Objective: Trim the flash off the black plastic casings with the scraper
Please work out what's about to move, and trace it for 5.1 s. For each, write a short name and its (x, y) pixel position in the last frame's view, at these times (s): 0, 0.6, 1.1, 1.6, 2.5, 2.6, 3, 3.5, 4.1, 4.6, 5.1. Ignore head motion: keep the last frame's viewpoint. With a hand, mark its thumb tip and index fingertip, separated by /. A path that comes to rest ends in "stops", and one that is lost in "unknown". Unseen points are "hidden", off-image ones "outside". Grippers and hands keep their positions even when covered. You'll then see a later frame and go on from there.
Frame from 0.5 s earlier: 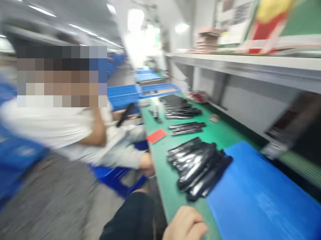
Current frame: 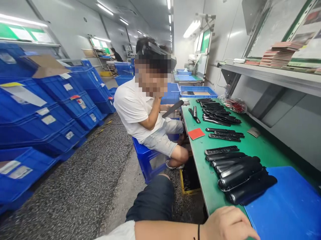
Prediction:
yellow-handled scraper: hidden (183, 204) (171, 214) (177, 236) outside (163, 224) (194, 182) (224, 201) (202, 203) (195, 206) (191, 211)
black plastic casing: hidden (173, 201) (162, 209) (150, 205) (146, 183) (143, 181) (154, 203) (168, 225) (164, 210) (162, 204) (160, 202)
left hand: outside (167, 193)/(189, 192) (154, 203)/(177, 196) (150, 188)/(158, 209) (147, 169)/(153, 184) (145, 171)/(152, 179) (155, 195)/(169, 176) (170, 210)/(176, 191) (170, 193)/(179, 181) (167, 183)/(178, 177) (166, 180)/(171, 189)

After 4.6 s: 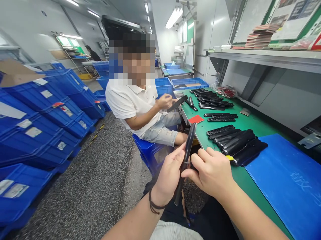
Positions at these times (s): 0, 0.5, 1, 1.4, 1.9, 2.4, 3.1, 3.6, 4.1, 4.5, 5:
yellow-handled scraper: (211, 160) (209, 163) (200, 168) (201, 169) (223, 165) (197, 159) (194, 171) (212, 167) (209, 153) (217, 160) (216, 160)
black plastic casing: (185, 165) (183, 162) (177, 152) (172, 146) (164, 141) (184, 146) (179, 171) (182, 169) (183, 183) (186, 188) (185, 182)
left hand: (186, 149)/(192, 146) (185, 146)/(189, 154) (177, 136)/(183, 136) (167, 133)/(173, 139) (158, 132)/(163, 135) (176, 137)/(171, 136) (181, 159)/(180, 170) (179, 154)/(181, 168) (184, 156)/(191, 168) (189, 163)/(192, 178) (187, 151)/(192, 167)
right hand: (180, 171)/(195, 167) (179, 175)/(194, 169) (165, 199)/(186, 177) (172, 182)/(187, 178) (211, 160)/(194, 143) (188, 162)/(189, 167) (176, 191)/(194, 181) (181, 179)/(196, 175) (198, 156)/(198, 155) (191, 167)/(205, 164) (184, 171)/(199, 166)

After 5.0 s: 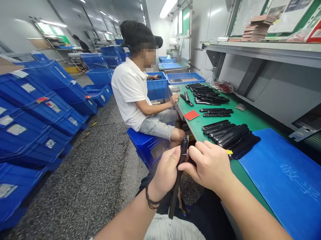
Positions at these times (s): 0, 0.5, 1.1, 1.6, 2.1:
yellow-handled scraper: (210, 153) (201, 158) (192, 165) (194, 168) (219, 158)
black plastic casing: (179, 176) (175, 167) (165, 152) (159, 148) hidden
left hand: (181, 146)/(186, 161) (170, 134)/(180, 147) (160, 119)/(170, 132) (148, 118)/(158, 127) unknown
right hand: (178, 165)/(194, 161) (169, 172)/(184, 165) (155, 197)/(178, 176) (160, 182)/(178, 180) (204, 166)/(193, 143)

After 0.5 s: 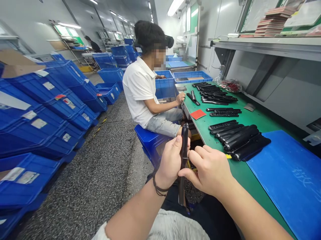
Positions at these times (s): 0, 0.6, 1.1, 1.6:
yellow-handled scraper: (210, 157) (200, 165) (202, 167) (226, 158)
black plastic casing: (183, 165) (173, 150) (167, 145) hidden
left hand: (180, 132)/(188, 145) (170, 117)/(178, 130) (156, 116)/(166, 125) unknown
right hand: (178, 170)/(192, 163) (164, 193)/(186, 174) (168, 179)/(185, 178) (211, 166)/(200, 142)

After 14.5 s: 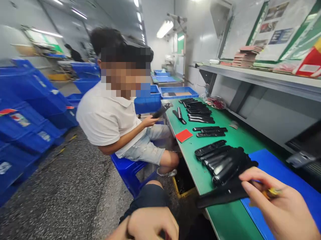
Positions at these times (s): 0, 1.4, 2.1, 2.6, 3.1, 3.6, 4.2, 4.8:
yellow-handled scraper: (271, 193) outside (235, 203) (248, 202) (225, 211) (213, 219) (200, 227) (211, 207)
black plastic casing: (228, 193) (162, 189) (172, 229) (196, 235) (187, 223) (177, 209) (166, 194) (155, 180)
left hand: outside/(198, 235) (153, 171)/(162, 166) (175, 212)/(180, 179) (197, 229)/(201, 193) unknown
right hand: (238, 185)/(237, 183) outside (211, 202)/(207, 194) (204, 220)/(224, 207) outside/(204, 217) outside/(191, 224) outside (189, 207)/(181, 191)

